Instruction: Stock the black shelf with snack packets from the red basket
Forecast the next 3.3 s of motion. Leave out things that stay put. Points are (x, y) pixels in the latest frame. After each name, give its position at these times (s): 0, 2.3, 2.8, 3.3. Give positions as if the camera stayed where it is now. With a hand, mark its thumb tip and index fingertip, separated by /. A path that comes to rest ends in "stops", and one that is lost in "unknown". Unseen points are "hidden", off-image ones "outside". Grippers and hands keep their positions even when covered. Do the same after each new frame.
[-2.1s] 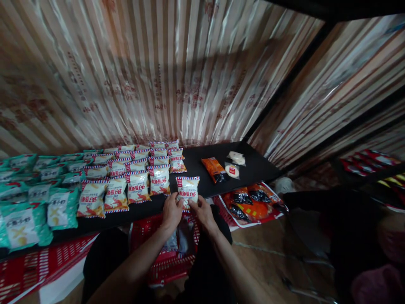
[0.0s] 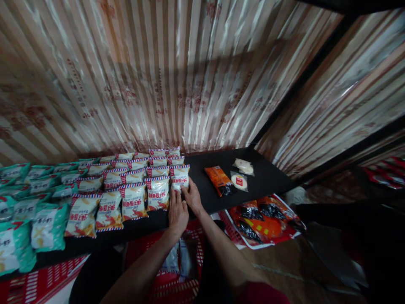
white shrimp snack packet with striped edges: (170, 258) (166, 248) (167, 250) (168, 253)
right hand: (183, 186)/(186, 177) (168, 256)/(171, 248) unknown

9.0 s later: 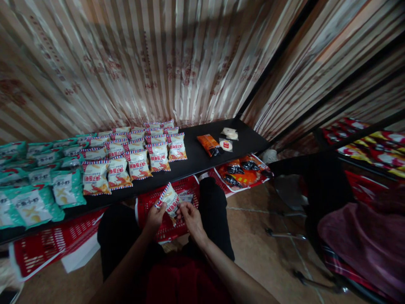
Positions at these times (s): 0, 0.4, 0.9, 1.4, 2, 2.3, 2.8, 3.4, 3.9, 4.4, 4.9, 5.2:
white shrimp snack packet with striped edges: (170, 202) (173, 207) (179, 200) (181, 192) (190, 181) (189, 172) (189, 158) (182, 154) stops
left hand: (168, 202)/(169, 201) (168, 203)/(169, 203) (176, 206)/(174, 198) (179, 204)/(177, 199) (182, 192)/(183, 187) (181, 183)/(181, 180) (182, 178)/(182, 168) (182, 178)/(183, 170) (179, 178)/(182, 170) stops
right hand: (181, 202)/(180, 207) (180, 204)/(178, 197) (186, 196)/(184, 198) (188, 192)/(185, 191) (194, 186)/(192, 182) (193, 177)/(192, 173) (191, 164)/(191, 160) (185, 159)/(185, 153) (184, 159)/(186, 152) stops

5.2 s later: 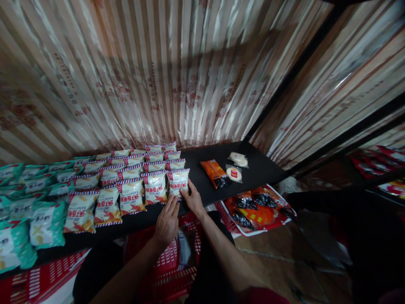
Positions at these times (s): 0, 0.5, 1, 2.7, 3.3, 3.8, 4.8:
left hand: (174, 215)/(181, 204) (173, 212)/(180, 201) (174, 213)/(181, 202) (177, 208)/(187, 197) stops

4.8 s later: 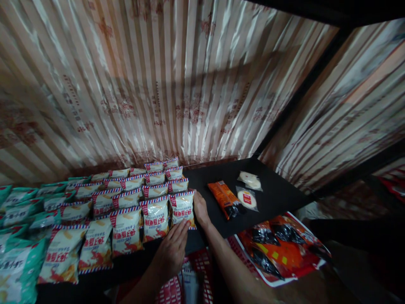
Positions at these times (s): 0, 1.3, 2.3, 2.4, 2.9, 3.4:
right hand: (195, 190)/(187, 192) (188, 202)/(184, 200) (190, 200)/(186, 196) (193, 200)/(189, 197) (189, 213)/(189, 211) (187, 210)/(187, 207)

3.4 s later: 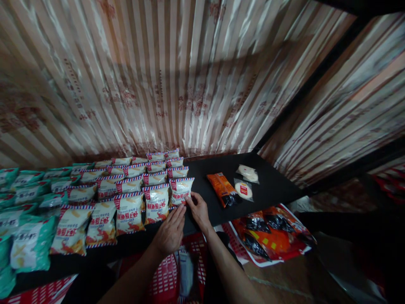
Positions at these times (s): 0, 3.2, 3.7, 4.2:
white shrimp snack packet with striped edges: (185, 273) (171, 285) outside outside
left hand: (181, 229)/(187, 217) (162, 282)/(162, 271) unknown
right hand: (187, 197)/(187, 195) (175, 267)/(177, 267) (169, 275)/(174, 270) (165, 286)/(165, 287)

